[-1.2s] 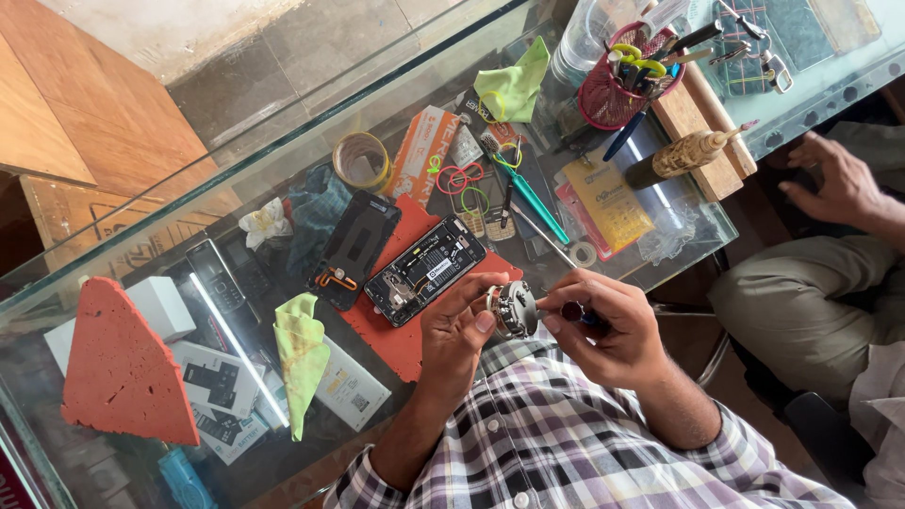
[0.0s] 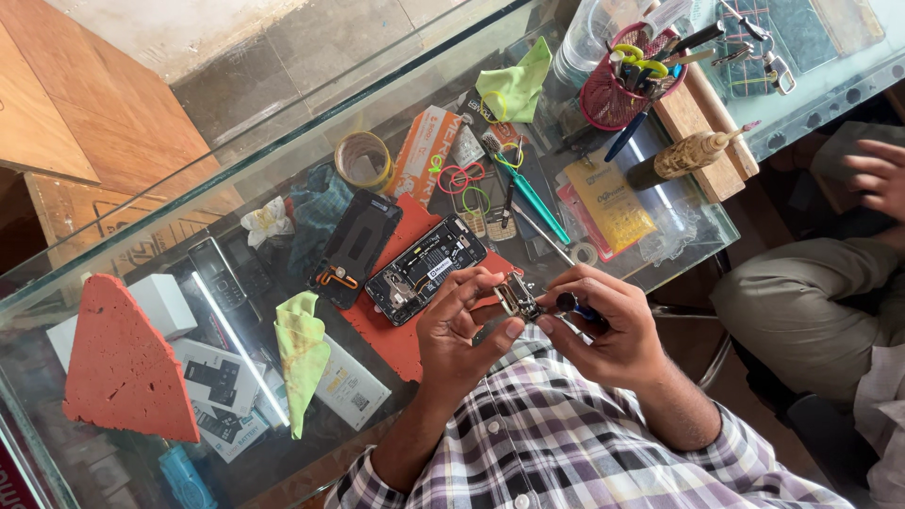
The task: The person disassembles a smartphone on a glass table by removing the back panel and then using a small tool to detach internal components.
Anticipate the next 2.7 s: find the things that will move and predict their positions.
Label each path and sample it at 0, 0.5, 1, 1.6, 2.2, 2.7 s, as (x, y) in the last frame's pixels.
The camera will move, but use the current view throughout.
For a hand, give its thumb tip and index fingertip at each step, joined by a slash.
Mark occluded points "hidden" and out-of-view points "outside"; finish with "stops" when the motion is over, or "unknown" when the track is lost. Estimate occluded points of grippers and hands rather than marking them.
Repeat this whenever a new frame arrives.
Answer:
small dark-handled screwdriver: (573, 304) (574, 304) (572, 311) (618, 308) (592, 323) (593, 332)
left hand: (517, 323)/(499, 278) (515, 322)/(498, 278) (509, 319)/(498, 274) (480, 311)/(509, 285) (506, 321)/(506, 283) (514, 337)/(508, 287)
right hand: (540, 319)/(547, 300) (550, 313)/(549, 301) (539, 324)/(541, 302) (581, 312)/(576, 303) (549, 336)/(555, 308) (547, 344)/(551, 315)

